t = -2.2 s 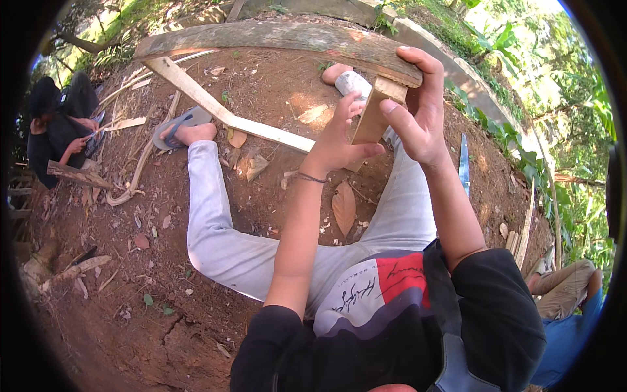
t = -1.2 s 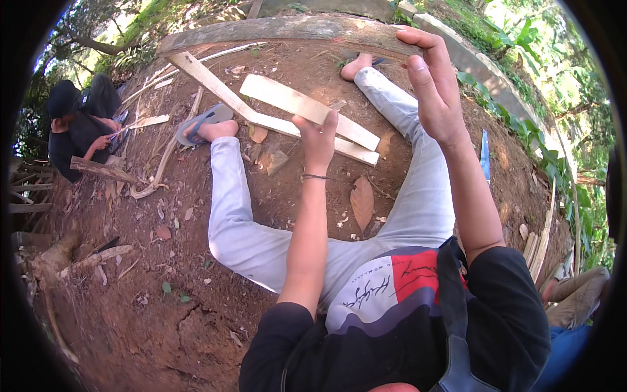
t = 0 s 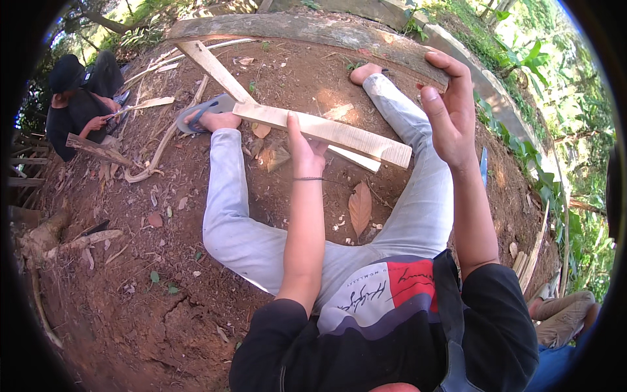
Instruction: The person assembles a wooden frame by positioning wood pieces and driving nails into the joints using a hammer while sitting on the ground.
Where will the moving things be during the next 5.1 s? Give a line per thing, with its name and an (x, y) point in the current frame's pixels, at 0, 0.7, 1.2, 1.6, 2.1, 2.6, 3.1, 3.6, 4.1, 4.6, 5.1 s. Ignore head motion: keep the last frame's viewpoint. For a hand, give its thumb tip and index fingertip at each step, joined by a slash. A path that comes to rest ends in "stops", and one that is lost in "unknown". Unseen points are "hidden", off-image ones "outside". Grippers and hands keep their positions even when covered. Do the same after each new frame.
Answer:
wooden frame with weathered grey rail: (309, 30) (312, 35) (293, 34) (292, 40) (296, 43) (290, 39) (318, 11) (279, 5) outside (337, 4) (377, 2)
short pale wooden plank: (321, 131) (345, 110) (383, 116) (375, 112) (384, 116) (401, 119) (389, 121) (389, 130) (401, 122) (407, 119) (393, 122)
left hand: (287, 114)/(306, 115) (370, 141)/(346, 111) (385, 139)/(353, 116) (393, 138)/(359, 115) (403, 142)/(368, 117) (410, 144)/(373, 121) (226, 120)/(231, 125) (347, 118)/(341, 114) (372, 111)/(389, 132) (371, 106)/(380, 117) (332, 149)/(338, 141)
right hand: (428, 84)/(430, 54) (436, 101)/(425, 62) (432, 93)/(421, 57) (435, 104)/(422, 64) (431, 104)/(424, 68) (439, 107)/(432, 68) (459, 74)/(449, 43) (456, 84)/(454, 51) (464, 79)/(462, 52) (448, 71)/(452, 52) (465, 74)/(462, 45)

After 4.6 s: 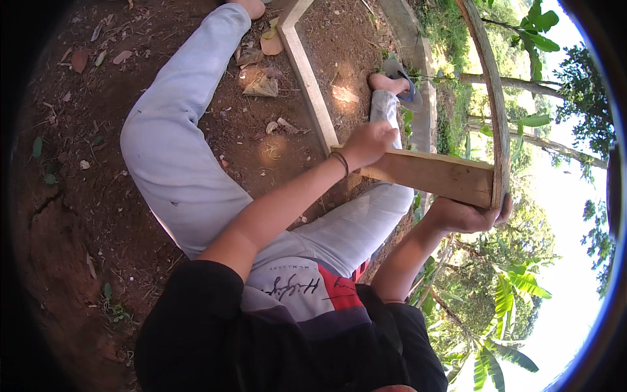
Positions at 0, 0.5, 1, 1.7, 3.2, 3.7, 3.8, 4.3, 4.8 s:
wooden frame with weathered grey rail: (492, 78) (497, 101) (500, 101) (502, 99) (478, 86) (485, 101) (496, 119) (470, 87) (476, 75)
short pale wooden plank: (423, 172) (417, 168) (418, 168) (419, 167) (449, 186) (451, 194) (457, 198) (412, 163) (388, 134)
left hand: (393, 127)/(385, 138) (314, 120)/(324, 117) (330, 157)/(348, 144) (334, 164)/(347, 143) (490, 172)/(483, 158) (472, 118)/(470, 130) (495, 127)/(490, 143) (478, 97)/(468, 100) (490, 79)/(470, 78)
right hand: (498, 197)/(504, 185) (498, 203)/(510, 186) (499, 200)/(512, 186) (499, 204)/(512, 187) (483, 206)/(497, 186) (481, 214)/(496, 189) (479, 209)/(492, 184) (378, 257)/(400, 250) (311, 347)/(315, 344)

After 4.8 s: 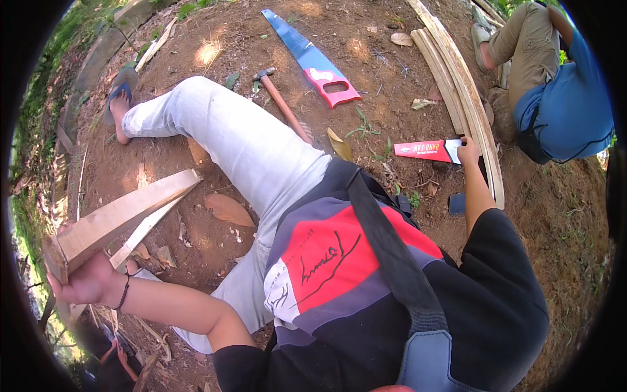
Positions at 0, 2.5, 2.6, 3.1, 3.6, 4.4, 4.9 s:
wooden frame with weathered grey rail: (55, 263) (59, 278) (59, 291) (57, 279) (63, 272) (68, 306) (62, 302)
short pale wooden plank: (127, 214) (110, 223) (111, 226) (116, 223) (123, 209) (130, 220) (113, 234)
left hand: (51, 274)/(51, 231) (49, 250)/(47, 209) (50, 253)/(48, 217) (54, 240)/(56, 211) (67, 230)/(67, 193) (64, 288)/(57, 250) (59, 278)/(52, 228)
right hand: (462, 148)/(462, 138) (563, 349)/(551, 358) (554, 364)/(533, 377) unknown

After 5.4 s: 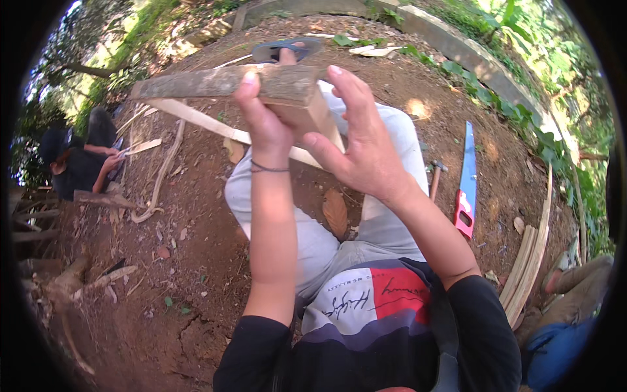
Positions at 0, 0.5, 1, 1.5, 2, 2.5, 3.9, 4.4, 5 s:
wooden frame with weathered grey rail: (211, 83) (195, 98) (192, 101) (290, 77) (304, 67) (201, 78) (210, 66) (194, 81) (170, 92)
short pale wooden plank: (315, 122) (308, 143) (305, 146) (311, 132) (317, 122) (316, 123) (330, 104) (313, 133) (309, 135)
left hand: (244, 73)/(281, 51) (208, 97)/(242, 79) (195, 110)/(242, 89) (249, 72)/(277, 56) (271, 65)/(227, 76) (269, 62)/(286, 51) (267, 63)/(287, 55) (284, 77)/(295, 71) (297, 84)/(295, 86)
right hand: (312, 143)/(325, 77) (498, 238)/(498, 231) (492, 238)/(494, 235) (496, 238)/(497, 234) (498, 244)/(499, 240) (492, 247)/(492, 245) (320, 116)/(351, 73) (305, 128)/(320, 104) (330, 129)/(344, 98)

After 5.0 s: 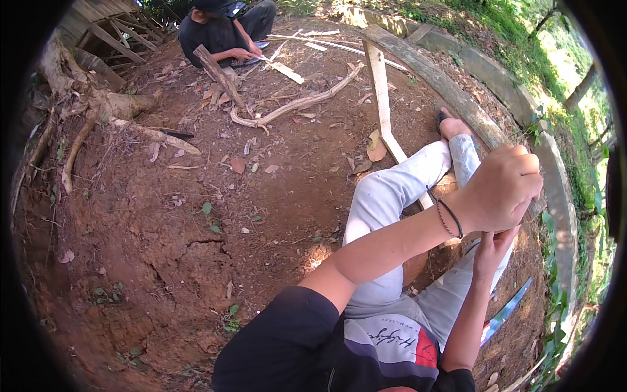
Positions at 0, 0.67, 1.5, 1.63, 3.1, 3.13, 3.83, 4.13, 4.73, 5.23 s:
wooden frame with weathered grey rail: (441, 83) (481, 115) (496, 133) (495, 127) (493, 124) (494, 123) (493, 119) stops
metal nail: hidden hidden hidden hidden hidden hidden (537, 264) (548, 197) (550, 180) hidden
left hand: (527, 194)/(528, 196) (521, 184)/(535, 190) (505, 165)/(520, 168) (505, 154)/(517, 158) (504, 149)/(516, 150) (503, 150)/(516, 151) (521, 175)/(531, 169) (517, 174)/(532, 166) (527, 185)/(532, 181) (537, 185)/(535, 177)
right hand: (489, 219)/(508, 205) (499, 227)/(543, 209) (498, 271)/(519, 257) (498, 324)/(501, 322) (466, 368)/(465, 370) (468, 367)/(467, 368) (538, 281)/(539, 264) (557, 207)/(553, 193) (550, 185)/(554, 171) (556, 190)/(555, 176)

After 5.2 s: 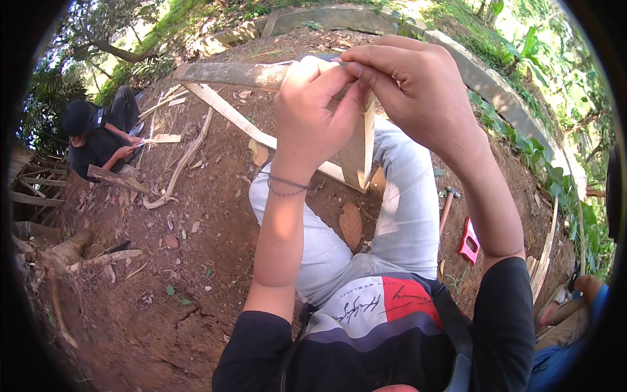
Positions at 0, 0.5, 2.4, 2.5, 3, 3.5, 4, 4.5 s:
wooden frame with weathered grey rail: (255, 75) (270, 77) (242, 87) (244, 86) (246, 84) (236, 100) (230, 105) (233, 98)
short pale wooden plank: (359, 152) (371, 150) (351, 159) (352, 159) (354, 160) (347, 171) stops
hammer with wooden handle: (446, 210) (448, 217) (410, 72) outside (406, 45) (379, 97) (403, 72) (409, 95)
metal nail: hidden hidden (357, 89) (359, 86) (355, 86) (344, 103) (343, 110) (350, 104)
left hand: (356, 84)/(350, 78) (360, 92)/(348, 89) (362, 105)/(345, 107) (360, 105)/(345, 104) (363, 106)/(349, 108) (351, 118)/(337, 120) (351, 125)/(334, 129) (356, 121)/(340, 125)
right hand: (363, 71)/(357, 59) (445, 175)/(453, 172) (483, 69)/(460, 35) (474, 83)/(454, 49) (401, 68)/(403, 69) (367, 118)/(362, 109) (401, 103)/(393, 94) (469, 108)/(451, 81)

